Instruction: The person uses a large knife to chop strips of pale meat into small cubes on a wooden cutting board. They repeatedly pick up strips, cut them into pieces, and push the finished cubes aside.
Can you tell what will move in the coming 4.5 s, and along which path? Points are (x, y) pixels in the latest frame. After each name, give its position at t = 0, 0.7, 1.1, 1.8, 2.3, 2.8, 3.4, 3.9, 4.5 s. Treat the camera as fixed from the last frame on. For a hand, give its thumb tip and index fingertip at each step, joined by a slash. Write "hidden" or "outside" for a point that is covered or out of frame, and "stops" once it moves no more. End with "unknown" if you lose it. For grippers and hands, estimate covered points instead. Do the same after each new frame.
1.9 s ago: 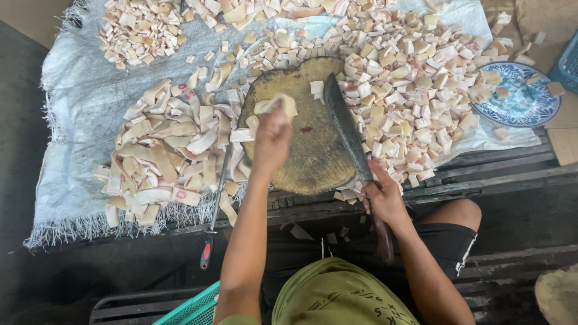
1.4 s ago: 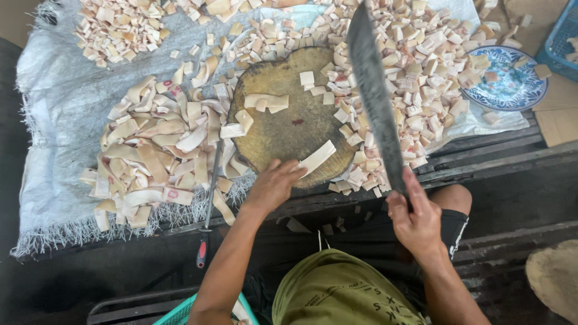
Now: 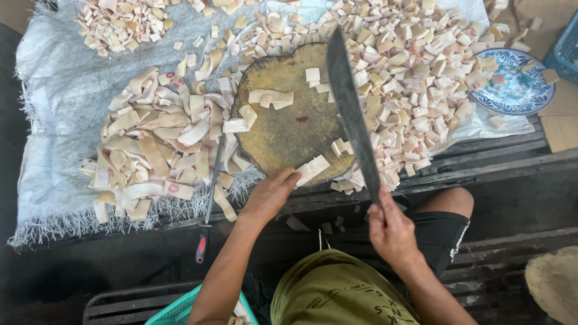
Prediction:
large knife: (357, 131) (325, 153) (309, 165) (342, 141) (347, 130) (352, 132) (354, 133) (375, 111) (324, 149)
wavy pale meat strip: (271, 97) (271, 97) (271, 97) (271, 97) (271, 81) (298, 128) (321, 158) (309, 159) (316, 159)
left hand: (294, 188)/(298, 176) (296, 182)/(300, 172) (296, 180)/(299, 172) (253, 121)/(246, 98) (263, 95)/(256, 87) (286, 123)/(282, 113) (307, 164)/(312, 146) (296, 184)/(295, 160) (293, 180)/(304, 165)
right hand: (373, 210)/(379, 184) (360, 216)/(359, 187) (350, 221)/(347, 193) (369, 185)/(370, 161) (366, 171)/(366, 147) (369, 172)/(369, 148) (369, 176)/(369, 151) (381, 194)/(394, 169) (363, 211)/(362, 184)

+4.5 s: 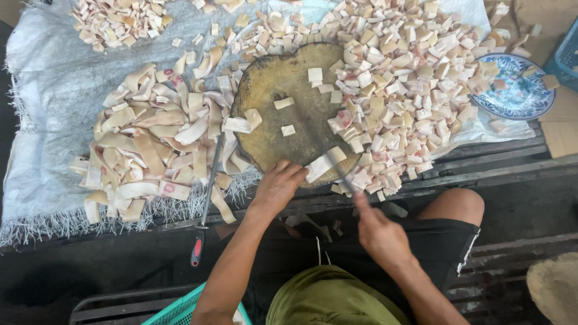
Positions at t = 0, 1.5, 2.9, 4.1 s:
large knife: (327, 153) (350, 145) (329, 158) (335, 156)
folded pale meat strip: (242, 123) (252, 131) (314, 168) (288, 177)
left hand: (294, 184)/(306, 169) (250, 129)/(246, 124) (300, 184)/(298, 176) (295, 183)/(286, 172)
right hand: (366, 217)/(365, 189) (378, 197)/(377, 170) (364, 222)/(359, 191) (370, 226)/(370, 197)

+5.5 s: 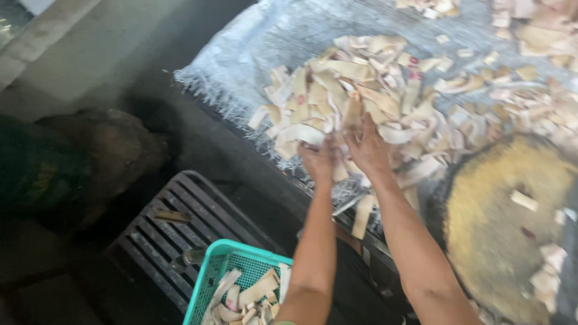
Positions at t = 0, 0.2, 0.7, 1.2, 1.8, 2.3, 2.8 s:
large knife: (570, 266) (570, 266) (570, 266) (570, 266) (570, 266) (570, 266) outside
bunch of pale meat strips: (339, 108) (328, 112) (314, 84) (319, 80) (363, 69) (515, 149) (491, 205)
left hand: (329, 139)/(302, 142) (336, 142)/(317, 141) (307, 83)/(299, 78) (321, 96)/(307, 79) (361, 85)/(345, 46) (496, 173)/(519, 106) (497, 199)/(497, 175)
right hand: (346, 134)/(366, 113) (351, 125)/(364, 112) (334, 99)/(345, 85) (320, 87)/(336, 73) (369, 69)/(376, 52) (526, 157)/(540, 124) outside

